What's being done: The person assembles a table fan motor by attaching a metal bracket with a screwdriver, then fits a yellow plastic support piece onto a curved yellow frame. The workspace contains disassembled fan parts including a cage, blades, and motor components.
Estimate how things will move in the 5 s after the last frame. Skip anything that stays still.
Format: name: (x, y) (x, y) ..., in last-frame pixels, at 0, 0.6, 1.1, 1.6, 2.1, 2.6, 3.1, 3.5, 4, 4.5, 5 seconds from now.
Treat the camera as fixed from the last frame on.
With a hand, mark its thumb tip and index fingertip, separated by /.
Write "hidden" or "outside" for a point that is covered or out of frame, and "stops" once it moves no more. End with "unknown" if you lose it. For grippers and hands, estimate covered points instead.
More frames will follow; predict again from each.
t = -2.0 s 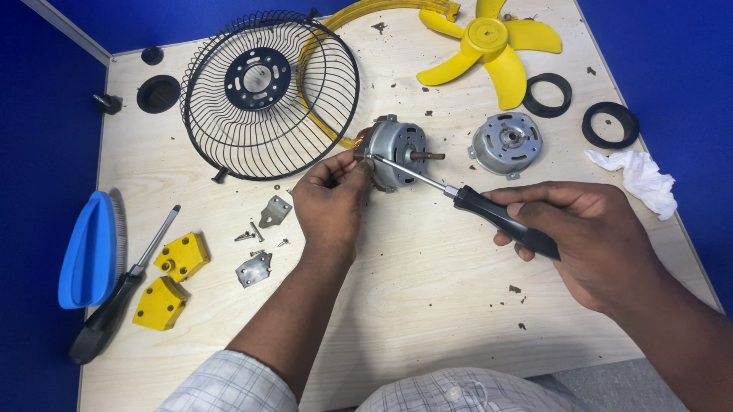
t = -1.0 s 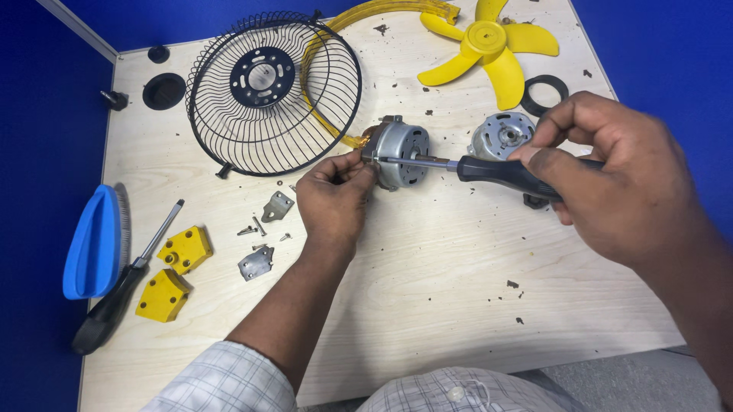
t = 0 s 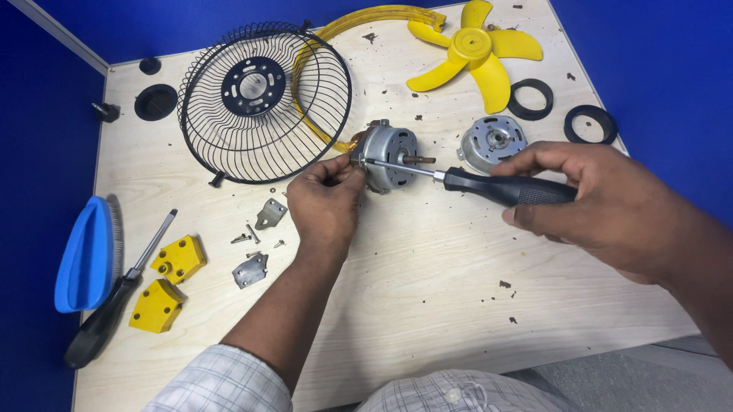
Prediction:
black-handled Phillips screwdriver: (470, 182) (458, 167) (457, 189) (455, 183) (453, 182) (455, 184) (453, 185) (452, 181) (449, 182) (447, 169) (448, 170)
right hand: (505, 221)/(508, 189) (489, 169)/(502, 185) (492, 217)/(488, 184) (482, 212)/(473, 179) (491, 201)/(492, 192) (492, 211)/(495, 204) (494, 224)/(497, 197) (494, 187)/(498, 190) (480, 177)/(475, 192) (487, 195)/(491, 164) (493, 206)/(465, 173)

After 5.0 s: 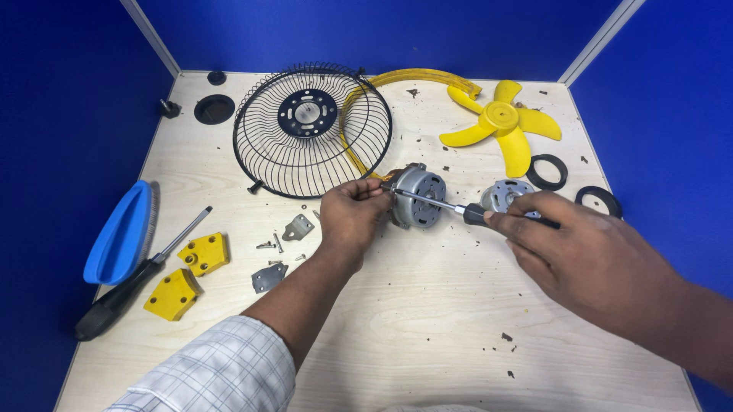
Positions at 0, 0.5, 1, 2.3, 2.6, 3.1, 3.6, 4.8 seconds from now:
right hand: (516, 254)/(493, 219) (519, 222)/(516, 237) (501, 251)/(501, 220) (522, 257)/(524, 230) (522, 218)/(512, 232) (509, 255)/(511, 227) (517, 255)/(521, 227) (539, 258)/(527, 213)

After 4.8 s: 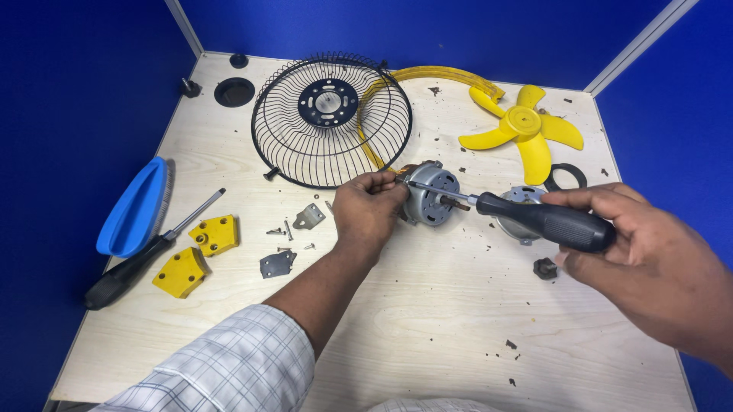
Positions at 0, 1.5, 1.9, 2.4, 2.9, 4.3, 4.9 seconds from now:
black-handled Phillips screwdriver: (504, 209) (515, 209) (516, 211) (515, 211) (514, 210) (493, 219) (421, 306)
right hand: (560, 261)/(551, 214) (597, 249)/(615, 221) (601, 257)/(622, 224) (590, 255)/(605, 222) (587, 245)/(605, 215) (587, 254)/(572, 280) (451, 324)/(469, 272)

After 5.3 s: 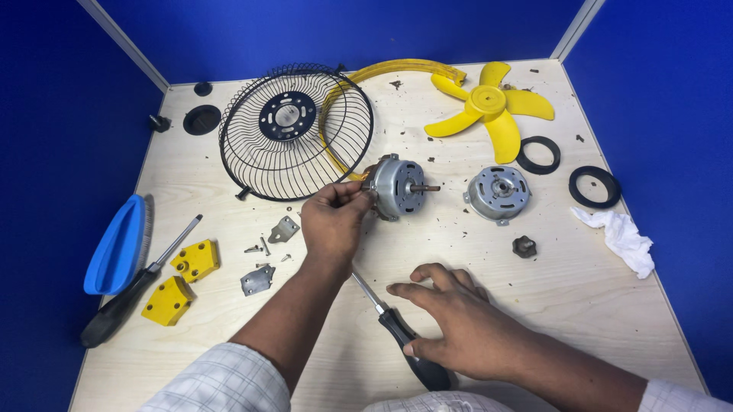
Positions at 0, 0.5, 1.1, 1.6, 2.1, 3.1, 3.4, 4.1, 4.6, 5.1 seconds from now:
black-handled Phillips screwdriver: (394, 324) (427, 318) (486, 256) (473, 233) (476, 228) (480, 231) (487, 211) (491, 201) stops
right hand: (412, 357)/(393, 288) (443, 345)/(441, 322) (512, 291)/(506, 255) (501, 269)/(499, 240) (512, 256)/(505, 230) (530, 271)/(519, 232) (528, 213)/(540, 199) (549, 223)/(552, 179) (577, 206)/(577, 174) (578, 188)/(592, 210)

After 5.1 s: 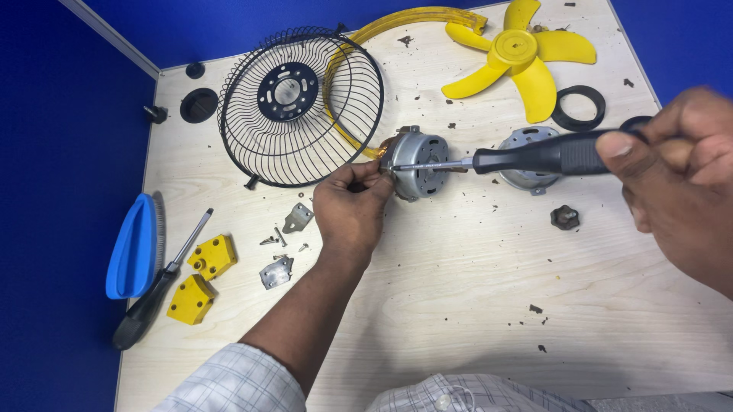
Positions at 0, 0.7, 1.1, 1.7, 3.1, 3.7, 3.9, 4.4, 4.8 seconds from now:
black-handled Phillips screwdriver: (515, 158) (515, 153) (512, 149) (507, 167) (494, 173) (489, 182) (497, 183) (498, 151) (487, 132)
fan motor with shaft and copper coils: (415, 164) (414, 162) (410, 164) (407, 164) (402, 177) (397, 176) (391, 174) (403, 172) (402, 171)
left hand: (391, 175)/(385, 170) (390, 177)/(383, 168) (389, 178)/(383, 168) (387, 173)/(380, 165) (392, 182)/(383, 167) (387, 183)/(379, 168) (390, 181)/(377, 167) (403, 186)/(367, 160) (430, 203)/(392, 158)
right hand: (619, 140)/(635, 164) (613, 152)/(622, 104) (588, 155)/(602, 105) (580, 173)/(587, 162) (531, 190)/(538, 167) (532, 198)/(545, 182) (545, 186)/(544, 182) (521, 197)/(506, 186) (453, 174)/(466, 168)

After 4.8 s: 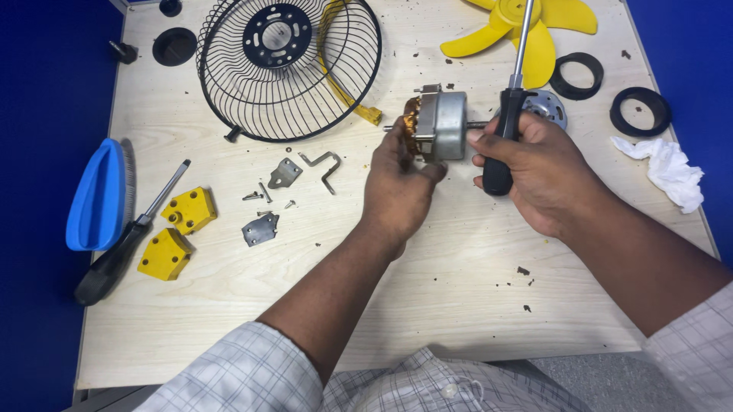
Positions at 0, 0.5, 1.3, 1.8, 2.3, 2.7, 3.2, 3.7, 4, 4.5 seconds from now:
black-handled Phillips screwdriver: (513, 97) (546, 86) (572, 114) (565, 86) (650, 76) (703, 106) (617, 125) (598, 87) (578, 104) (567, 116)
fan motor with shaft and copper coils: (438, 125) (475, 108) (475, 108) (504, 88) (528, 96) (522, 108) (534, 127) hidden (476, 178) (483, 186)
round metal motor end cover: (541, 112) (541, 112) (541, 112) (567, 102) (628, 101) (678, 129) (615, 146) (578, 134) (540, 166) (543, 179)
left hand: (444, 168)/(405, 118) (439, 196)/(413, 156) (465, 169)/(442, 117) (492, 135)/(428, 65) (522, 135)/(472, 66) (500, 103)/(439, 96) (464, 121)/(453, 116) (466, 132)/(393, 77) (436, 139)/(395, 109) (448, 144)/(399, 123)
right hand: (472, 140)/(484, 134) (487, 123)/(509, 107) (516, 158)/(537, 135) (525, 145)/(564, 103) (580, 133)/(618, 110) (616, 157)/(650, 135) (583, 154)/(543, 134) (572, 139)/(507, 108) (530, 180)/(503, 129) (527, 199)/(508, 159)

